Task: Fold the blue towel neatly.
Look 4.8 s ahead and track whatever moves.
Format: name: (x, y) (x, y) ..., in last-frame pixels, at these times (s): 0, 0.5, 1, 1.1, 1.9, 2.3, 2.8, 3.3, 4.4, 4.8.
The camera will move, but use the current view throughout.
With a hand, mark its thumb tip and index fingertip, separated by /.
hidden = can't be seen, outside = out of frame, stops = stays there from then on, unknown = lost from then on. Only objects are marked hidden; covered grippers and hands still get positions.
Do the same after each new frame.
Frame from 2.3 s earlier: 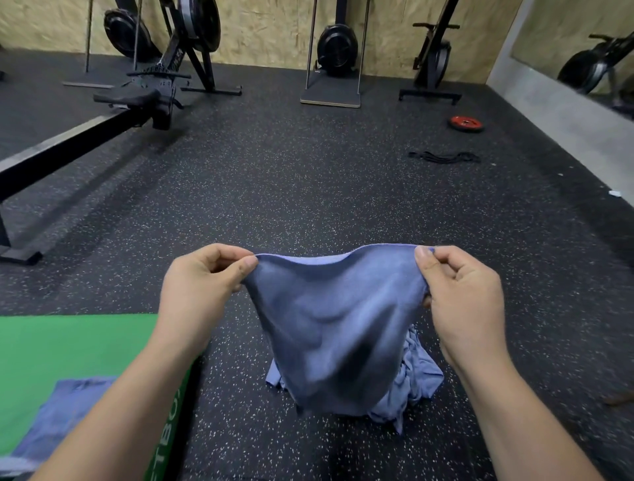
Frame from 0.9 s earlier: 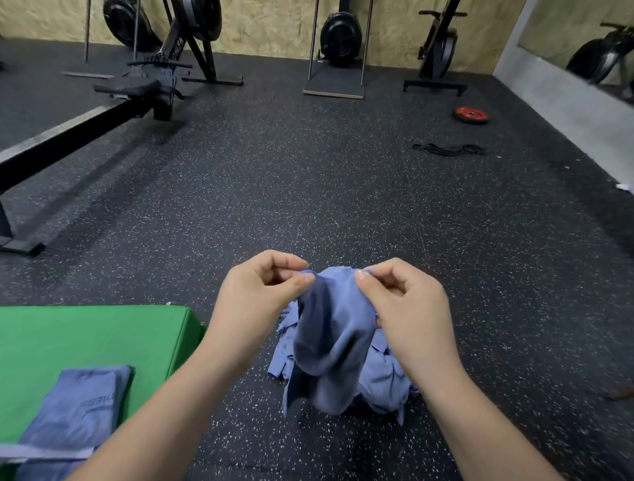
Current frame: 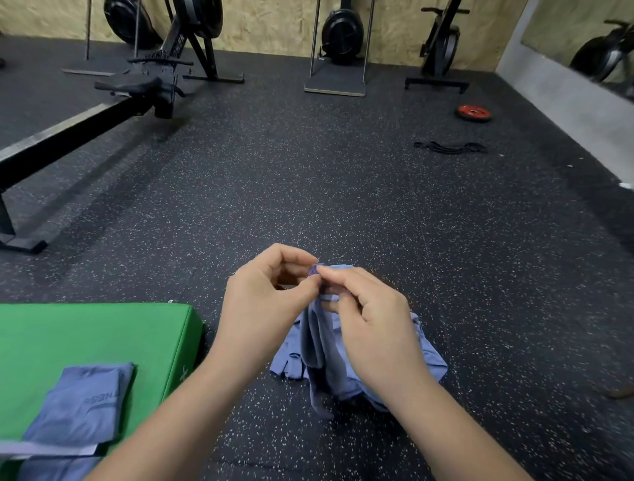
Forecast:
blue towel: (321, 342) (303, 330) (315, 324) (316, 319) (302, 341) (334, 357) (349, 348) (355, 341) (320, 365) (333, 326)
left hand: (316, 280)/(314, 266) (308, 278)/(317, 260) (282, 262)/(291, 256) (278, 258)/(284, 252) (320, 282)/(322, 268) (327, 316)/(321, 296) (341, 318)/(333, 310) (332, 333)/(322, 331) (326, 326)/(314, 329) (314, 343)/(300, 346)
right hand: (346, 294)/(319, 270) (326, 301)/(326, 286) (359, 279)/(373, 287) (367, 260)/(377, 272) (325, 296)/(326, 278) (347, 279)/(349, 287) (356, 269)/(358, 280) (387, 246)/(387, 254) (338, 309)/(348, 314) (371, 280)/(380, 290)

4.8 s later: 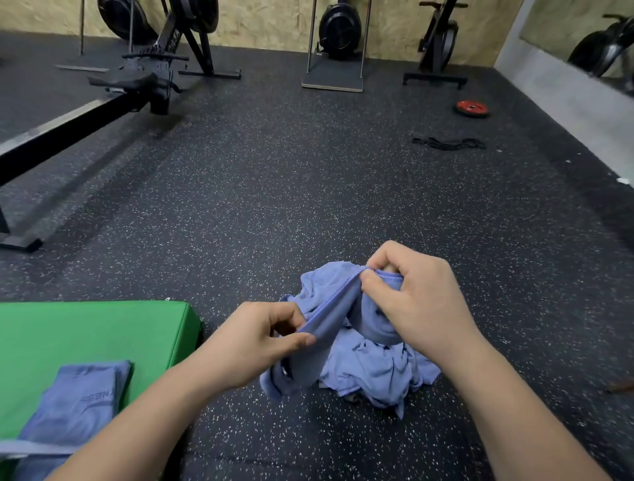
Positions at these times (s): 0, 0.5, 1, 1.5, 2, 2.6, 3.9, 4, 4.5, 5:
blue towel: (329, 322) (323, 290) (340, 382) (340, 377) (329, 348) (326, 297) (329, 315) (307, 346) (302, 361) (302, 360)
left hand: (311, 340)/(296, 343) (253, 293)/(246, 302) (312, 326)/(313, 328) (311, 343)/(311, 340) (283, 335)/(273, 336) (252, 280)/(239, 293) (256, 272)/(251, 272) (268, 280)/(262, 283) (291, 312)/(277, 317) (306, 317)/(306, 314)
right hand: (367, 276)/(377, 285) (399, 253)/(407, 267) (318, 333)/(313, 283) (323, 341)/(313, 316) (346, 316)/(352, 312) (394, 279)/(398, 278) (379, 282)/(388, 277) (367, 290)/(374, 281) (320, 317)/(313, 309) (326, 317)/(315, 307)

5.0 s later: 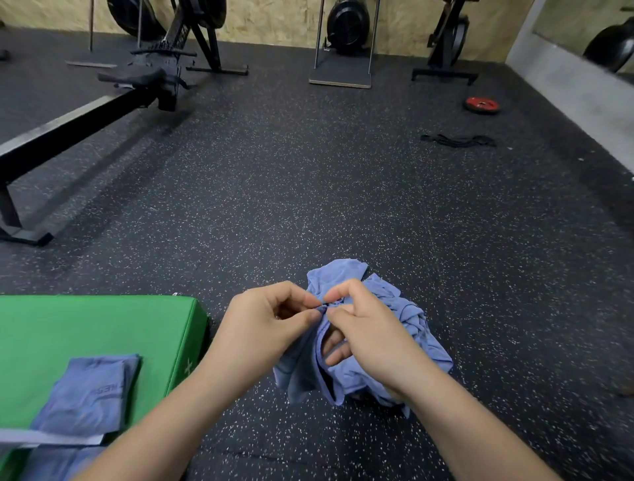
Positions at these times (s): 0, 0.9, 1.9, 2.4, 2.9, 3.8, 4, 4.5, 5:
blue towel: (312, 357) (324, 344) (321, 311) (309, 333) (317, 361) (342, 281) (338, 278) (327, 284) (314, 321)
left hand: (316, 314)/(316, 311) (298, 311)/(302, 306) (301, 284)/(265, 301) (305, 302)/(295, 297) (324, 328)/(311, 287) (246, 256)/(246, 267) (233, 245)/(243, 253) (227, 245)/(230, 257) (274, 266)/(286, 270)
right hand: (336, 314)/(324, 304) (327, 295)/(330, 300) (368, 267)/(367, 275) (354, 310)/(348, 293) (314, 313)/(321, 315) (426, 227)/(433, 244) (427, 223)/(431, 242) (418, 230)/(425, 247) (357, 269)/(364, 271)

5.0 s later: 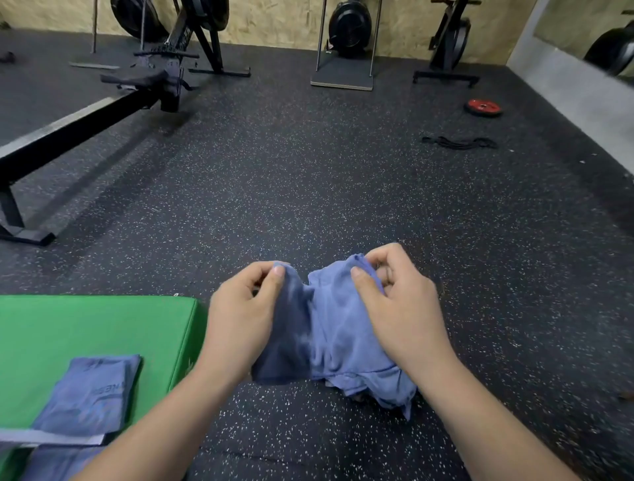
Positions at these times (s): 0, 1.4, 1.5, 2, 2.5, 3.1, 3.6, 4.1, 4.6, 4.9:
blue towel: (315, 322) (313, 341) (317, 336) (330, 299) (338, 291) (333, 289) (344, 282) (334, 301) (248, 308) (128, 360)
left hand: (276, 268)/(287, 272) (313, 301)/(320, 278) (321, 314)/(314, 290) (289, 278)/(285, 283) (316, 289)/(320, 271) (321, 306)/(289, 245) (290, 317)/(288, 267) (301, 295)/(304, 285) (211, 312)/(210, 281) (63, 359)/(55, 309)
right hand: (359, 271)/(366, 273) (319, 316)/(343, 318) (319, 311)/(344, 315) (357, 257)/(379, 279) (374, 246)/(383, 269) (370, 242)/(376, 265) (380, 237)/(387, 264) (354, 251)/(361, 273) (269, 267)/(276, 274) (138, 330)/(156, 324)

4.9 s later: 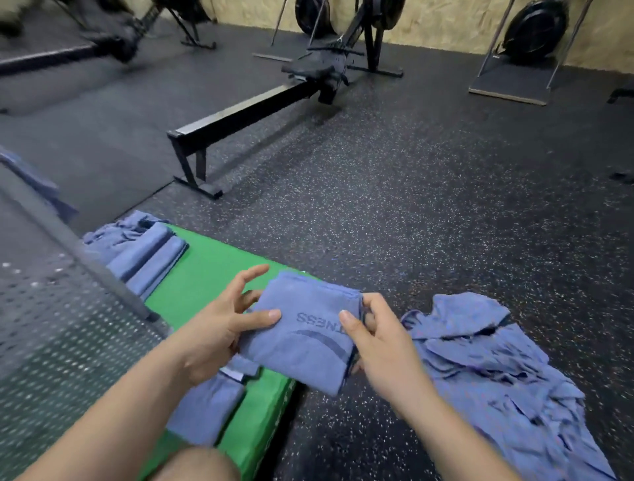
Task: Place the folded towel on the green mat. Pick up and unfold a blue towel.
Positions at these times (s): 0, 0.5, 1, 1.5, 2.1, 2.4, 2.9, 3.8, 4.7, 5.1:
blue towel: (302, 329) (219, 405) (211, 407) (209, 411) (206, 408) (206, 408) (206, 408) hidden hidden hidden
folded blue towel: (243, 365) (243, 365) (243, 365) (243, 365) (244, 335) (242, 333) (249, 331) stops
blue towel: hidden hidden hidden hidden hidden hidden hidden (474, 405) (558, 395) outside
left hand: (280, 315)/(275, 268) (178, 395)/(181, 363) (176, 393)/(178, 370) (197, 368)/(193, 366) (220, 331)/(211, 322) (226, 325)/(220, 316) (243, 316)/(243, 302) (447, 399)/(447, 384) (539, 347)/(537, 351) (633, 327)/(632, 323)
right hand: (343, 313)/(348, 311) (239, 401)/(243, 395) (230, 401)/(230, 401) (247, 396)/(248, 397) (250, 346)/(259, 350) (252, 354)/(260, 351) (273, 345)/(279, 340) (486, 427)/(504, 425) (587, 348)/(576, 352) outside

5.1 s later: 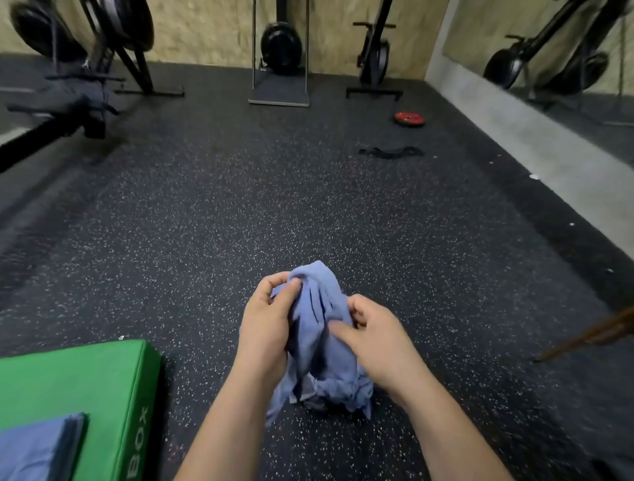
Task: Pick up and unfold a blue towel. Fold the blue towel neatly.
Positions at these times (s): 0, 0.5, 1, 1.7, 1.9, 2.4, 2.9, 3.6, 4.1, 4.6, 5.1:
blue towel: (313, 327) (359, 344) (301, 372) (248, 365) (246, 360) (290, 353) (290, 383) (276, 387) (275, 383) (276, 386) (283, 346)
left hand: (297, 283)/(299, 280) (350, 349)/(359, 310) (279, 322)/(277, 320) (194, 292)/(194, 292) (176, 284)/(174, 287) (222, 295)/(216, 309) (278, 318)/(280, 321) (272, 318)/(278, 310) (267, 317)/(272, 301) (260, 330)/(267, 326) (223, 303)/(225, 292)
right hand: (327, 325)/(335, 324) (360, 293)/(364, 291) (287, 315)/(318, 335) (333, 317)/(328, 323) (322, 308)/(322, 313) (341, 285)/(355, 309) (302, 311)/(316, 329) (291, 322)/(274, 318) (298, 327)/(290, 303) (317, 331)/(326, 342) (324, 285)/(329, 282)

